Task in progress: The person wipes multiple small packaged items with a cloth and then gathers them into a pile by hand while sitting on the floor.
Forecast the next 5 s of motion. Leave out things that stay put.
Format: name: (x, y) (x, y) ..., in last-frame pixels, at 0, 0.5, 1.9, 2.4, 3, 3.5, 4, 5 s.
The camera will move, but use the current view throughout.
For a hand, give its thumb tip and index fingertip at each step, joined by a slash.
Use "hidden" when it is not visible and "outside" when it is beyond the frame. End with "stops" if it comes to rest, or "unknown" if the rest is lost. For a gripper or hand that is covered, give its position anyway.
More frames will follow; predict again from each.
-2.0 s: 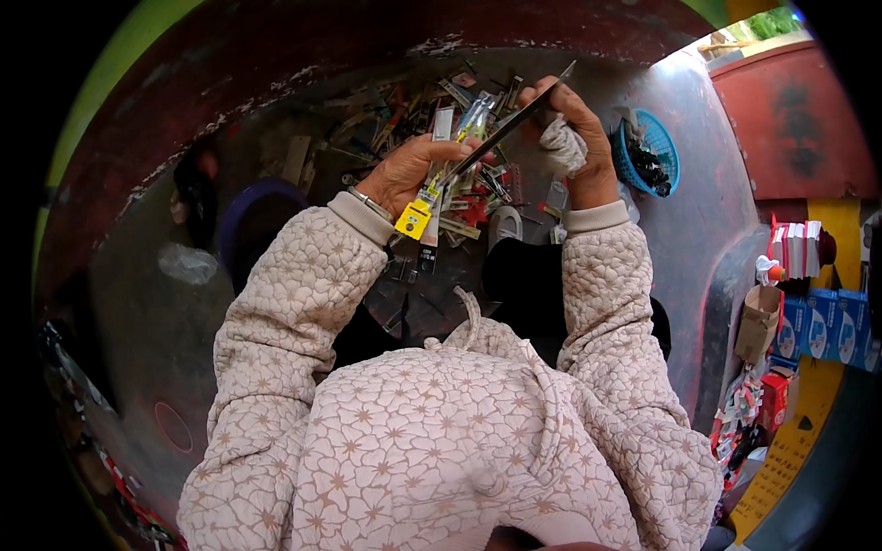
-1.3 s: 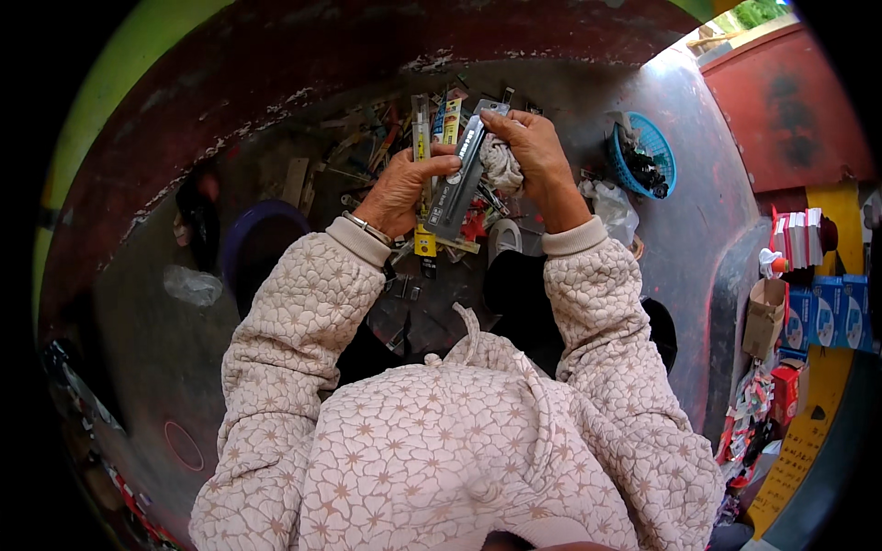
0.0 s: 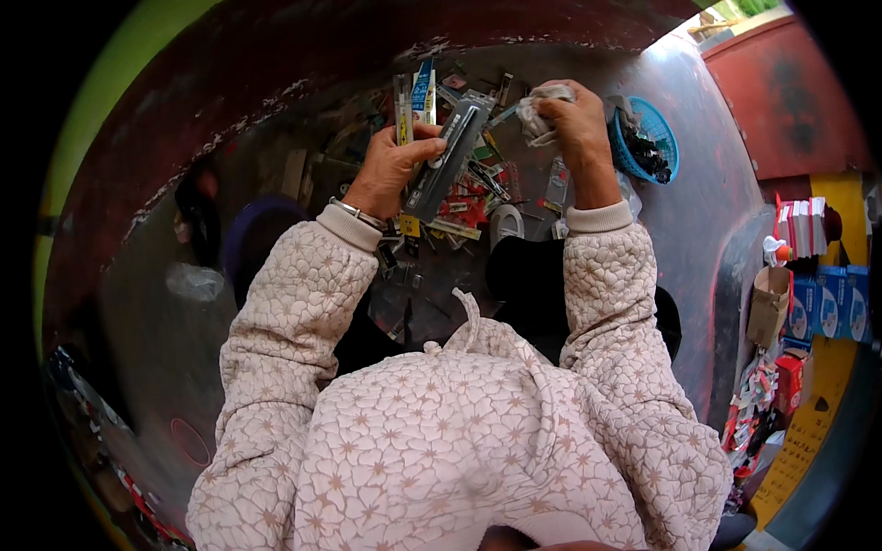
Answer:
crumpled off-white cloth: (540, 114) (424, 184) (552, 141) (503, 153) (495, 179) (475, 125) (465, 126) (531, 93)
wide black pen package with white back: (449, 157) (418, 136) (444, 127) (418, 95) (423, 112) (448, 104) (457, 161) (459, 173)
slim clear refill packet with yellow tab: (405, 141) (375, 122) (385, 187) (381, 150) (381, 142) (408, 154) (416, 165) (416, 170)
pale yellow refill packet with blue top: (423, 113) (384, 116) (399, 168) (396, 133) (399, 131) (431, 143) (441, 156) (439, 161)
left hand: (442, 142)/(441, 135) (407, 124)/(407, 126) (415, 121)/(432, 135) (393, 110)/(399, 107) (408, 104)/(416, 105) (449, 141)/(451, 139) (454, 151)/(457, 149) (463, 163)/(447, 162)
right hand: (533, 100)/(533, 88) (420, 193)/(419, 173) (532, 119)/(524, 105) (485, 128)/(485, 120) (476, 129)/(475, 138) (482, 131)/(487, 101) (469, 131)/(468, 109) (528, 98)/(523, 79)

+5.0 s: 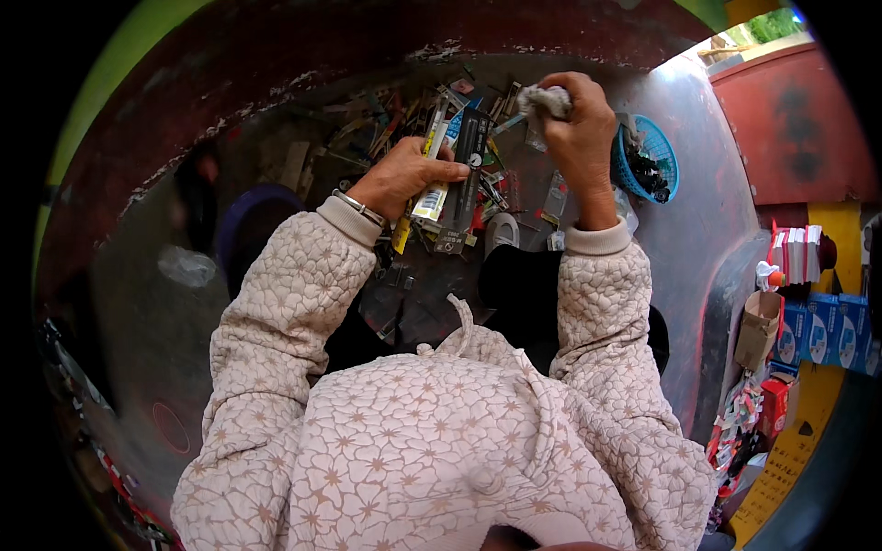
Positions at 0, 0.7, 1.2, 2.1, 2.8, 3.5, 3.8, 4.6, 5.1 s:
crumpled off-white cloth: (543, 105) (528, 95) (567, 115) (448, 148) (554, 101) (520, 130) (537, 171) (488, 127) (520, 150)
wide black pen package with white back: (464, 179) (480, 170) (462, 151) (438, 98) (448, 131) (449, 84) (458, 199) (461, 172) (463, 153)
slim clear refill packet with yellow tab: (422, 172) (426, 186) (415, 166) (411, 157) (404, 164) (393, 149) (421, 136) stops
pale yellow refill packet with blue top: (445, 165) (454, 169) (434, 162) (428, 167) (416, 138) (409, 125) (438, 164) (443, 146) (434, 172)
left hand: (469, 170)/(453, 167) (469, 187)/(457, 181) (455, 145)/(444, 147) (445, 134)/(455, 125) (424, 123)/(426, 124) (420, 108)/(427, 102) (451, 135)/(460, 165) (463, 155)/(460, 157) (449, 139)/(460, 140)
right hand: (539, 110)/(537, 90) (527, 101)/(526, 86) (571, 91)/(553, 82) (468, 166)/(452, 125) (577, 94)/(561, 80) (538, 108)/(531, 105) (538, 142)/(532, 142) (503, 123)/(517, 117) (537, 108)/(526, 111)

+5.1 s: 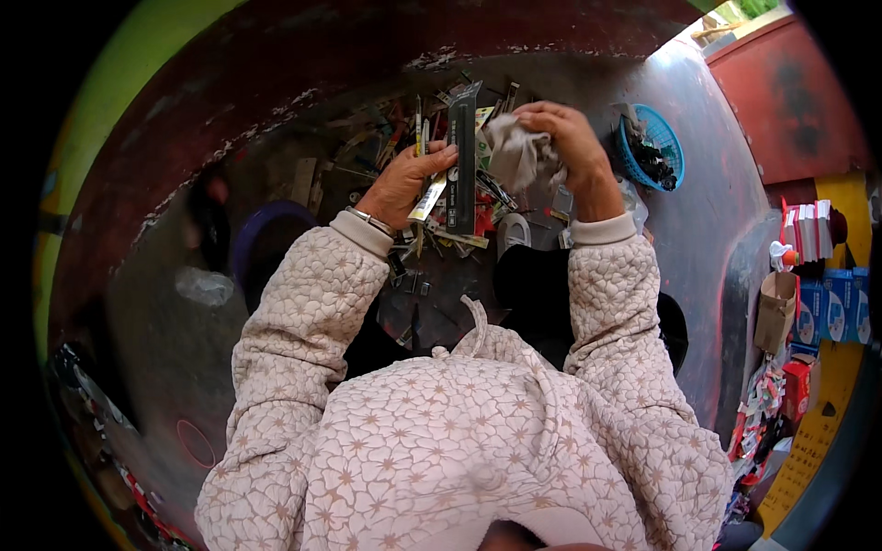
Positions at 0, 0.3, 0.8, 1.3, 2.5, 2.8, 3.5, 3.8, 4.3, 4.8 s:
crumpled off-white cloth: (518, 150) (485, 216) (455, 215) (502, 135) (514, 114) (520, 108) (519, 130) (458, 155) (447, 170) (433, 189)
wide black pen package with white back: (463, 158) (461, 146) (462, 121) (452, 147) (477, 188) (467, 185) (463, 167) (466, 162) (446, 148) (428, 156)
slim clear refill packet with yellow tab: (419, 145) (419, 163) (423, 180) hidden (451, 173) (442, 167) (430, 157) (428, 145) hidden hidden
slim white refill packet with black tab: hidden hidden (421, 146) (427, 184) hidden hidden hidden hidden (408, 162) (399, 128)
pale yellow refill packet with blue top: (437, 179) (433, 151) (434, 177) (426, 184) (438, 221) (432, 214) (430, 206) (437, 200) (428, 165) (418, 164)
left hand: (448, 146)/(459, 146) (449, 142)/(450, 144) (436, 123)/(470, 137) (437, 127)/(466, 133) (476, 203)/(483, 190) (469, 195)/(478, 184) (464, 176)/(475, 158) (454, 169)/(465, 154) (425, 143)/(446, 135) (411, 120)/(450, 123)
right hand: (530, 108)/(520, 112) (468, 179)/(473, 177) (449, 176)/(462, 174) (503, 114)/(507, 109) (526, 92)/(533, 91) (531, 87)/(535, 88) (543, 92)/(545, 87) (466, 125)/(471, 116) (461, 141)/(458, 129) (440, 162)/(442, 151)

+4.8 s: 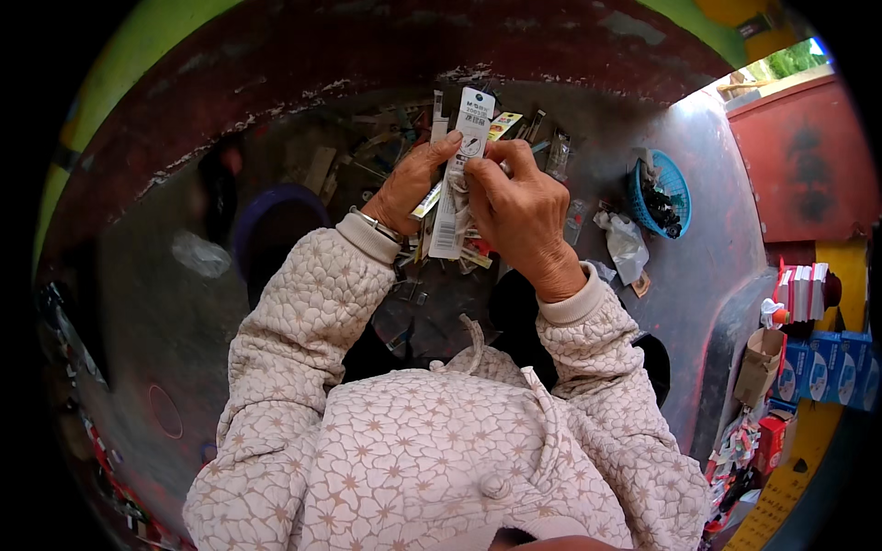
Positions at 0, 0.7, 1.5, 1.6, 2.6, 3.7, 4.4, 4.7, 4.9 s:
crumpled off-white cloth: (463, 204) (453, 258) hidden hidden hidden hidden (515, 208) (508, 199) (504, 193)
wide black pen package with white back: (462, 171) (427, 116) (503, 106) (499, 105) (432, 155) (475, 194) (480, 192) stops
slim clear refill packet with yellow tab: hidden (404, 184) (427, 167) (428, 166) hidden (440, 167) hidden hidden hidden
slim white refill packet with black tab: (438, 138) hidden hidden hidden hidden (435, 185) (432, 194) (434, 216) (436, 217)
pale yellow refill packet with blue top: (451, 176) (397, 138) (437, 132) (441, 133) (396, 172) (438, 214) (445, 199) (465, 185) (461, 188)
left hand: (453, 132)/(488, 143) (390, 96)/(405, 108) (457, 142)/(465, 124) (455, 143)/(465, 126) (413, 157)/(428, 131) (456, 204)/(455, 205) (460, 202)/(465, 204) (462, 199)/(479, 192) (468, 190)/(502, 181)
right hand: (475, 179)/(479, 169) (467, 241)/(468, 235) (527, 162)/(537, 168) (520, 166)/(530, 171) (453, 212)/(458, 196) (476, 171)/(471, 169) (483, 171)/(477, 162) (493, 160)/(494, 155) (490, 158)/(492, 158)

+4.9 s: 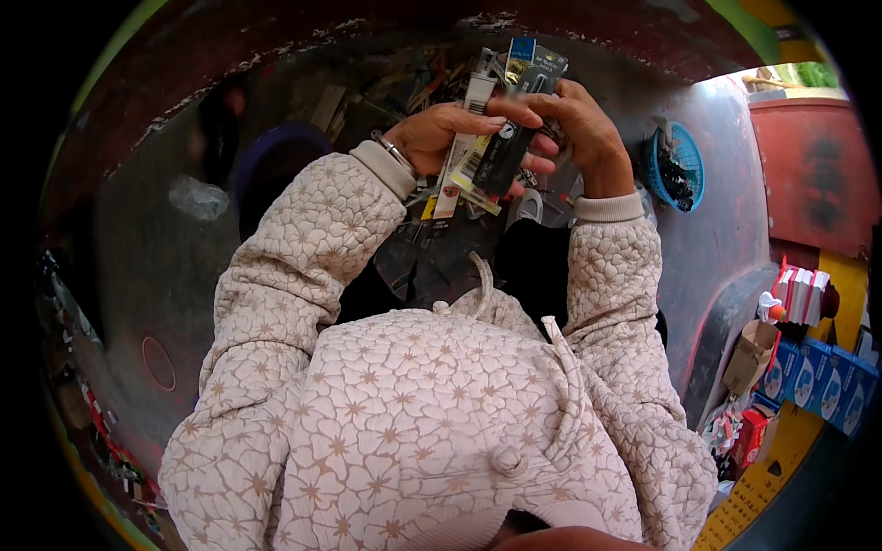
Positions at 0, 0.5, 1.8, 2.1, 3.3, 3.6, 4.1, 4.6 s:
crumpled off-white cloth: (533, 133) (523, 119) (549, 133) (521, 156) (527, 152) (587, 145) (560, 201) (573, 174)
wide black pen package with white back: (517, 124) (476, 90) (489, 64) (449, 82) (445, 67) (448, 65) (473, 86) (494, 116)
slim clear refill packet with yellow tab: hidden hidden (595, 49) (549, 40) (573, 64) (578, 51) (512, 135) (541, 136)
slim white refill packet with black tab: (462, 146) hidden hidden hidden (491, 80) (485, 92) (476, 123) (496, 153)
pale yellow refill packet with blue top: (492, 118) (453, 71) (475, 44) (434, 64) (422, 50) (428, 47) (471, 57) (492, 84)
left hand: (500, 121)/(536, 117) (485, 69)/(506, 57) (498, 81)/(483, 17) (468, 74)/(475, 73) (475, 54)/(476, 59) (477, 63)/(479, 72) (486, 97)/(489, 88) (512, 136)/(514, 125)
right hand: (523, 94)/(524, 96) (536, 75)/(533, 76) (583, 73)/(566, 93) (550, 86)/(536, 114) (563, 89)/(544, 96) (586, 96)/(570, 106) (542, 153)/(552, 173) (557, 134)/(552, 133)

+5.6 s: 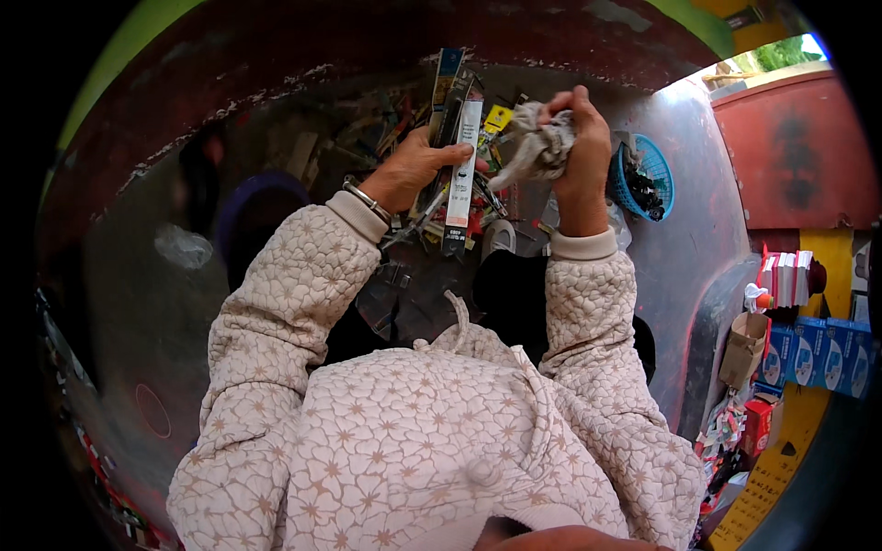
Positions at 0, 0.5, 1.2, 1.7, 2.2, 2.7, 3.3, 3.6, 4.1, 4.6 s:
crumpled off-white cloth: (535, 143) (515, 146) (468, 224) (480, 230) (515, 196) (554, 161) (499, 203) (484, 202) (491, 209) (483, 126)
wide black pen package with white back: (449, 127) (433, 113) (416, 104) (415, 124) (418, 121) (397, 118) (401, 115) (397, 125) (417, 139) (435, 123)
slim clear refill packet with yellow tab: (482, 145) (476, 129) (451, 122) (443, 136) (444, 119) (428, 129) (432, 125) (424, 123) (437, 129) (455, 161)
slim white refill packet with black tab: (463, 174) (455, 163) (471, 137) (482, 140) (462, 134) (481, 130) (465, 138) (448, 125) (460, 146) (469, 177)
pale yellow refill packet with blue top: (440, 110) (414, 102) (400, 97) (397, 108) (395, 106) (382, 113) (381, 102) (383, 123) (393, 122) (418, 117)
left hand: (473, 146)/(474, 142) (463, 133)/(466, 129) (446, 128)/(446, 109) (447, 125)/(454, 126) (445, 117)/(456, 114) (431, 117)/(434, 118) (431, 110)/(432, 109) (421, 108)/(427, 109) (434, 120)/(450, 120) (456, 145)/(464, 143)
right hand: (573, 91)/(550, 105) (544, 101)/(529, 126) (456, 153)/(450, 166) (472, 163)/(472, 170) (486, 165)/(488, 161) (529, 119)/(527, 130) (489, 163)/(492, 165) (474, 162)/(478, 167) (475, 170)/(476, 177) (507, 98)/(504, 102)

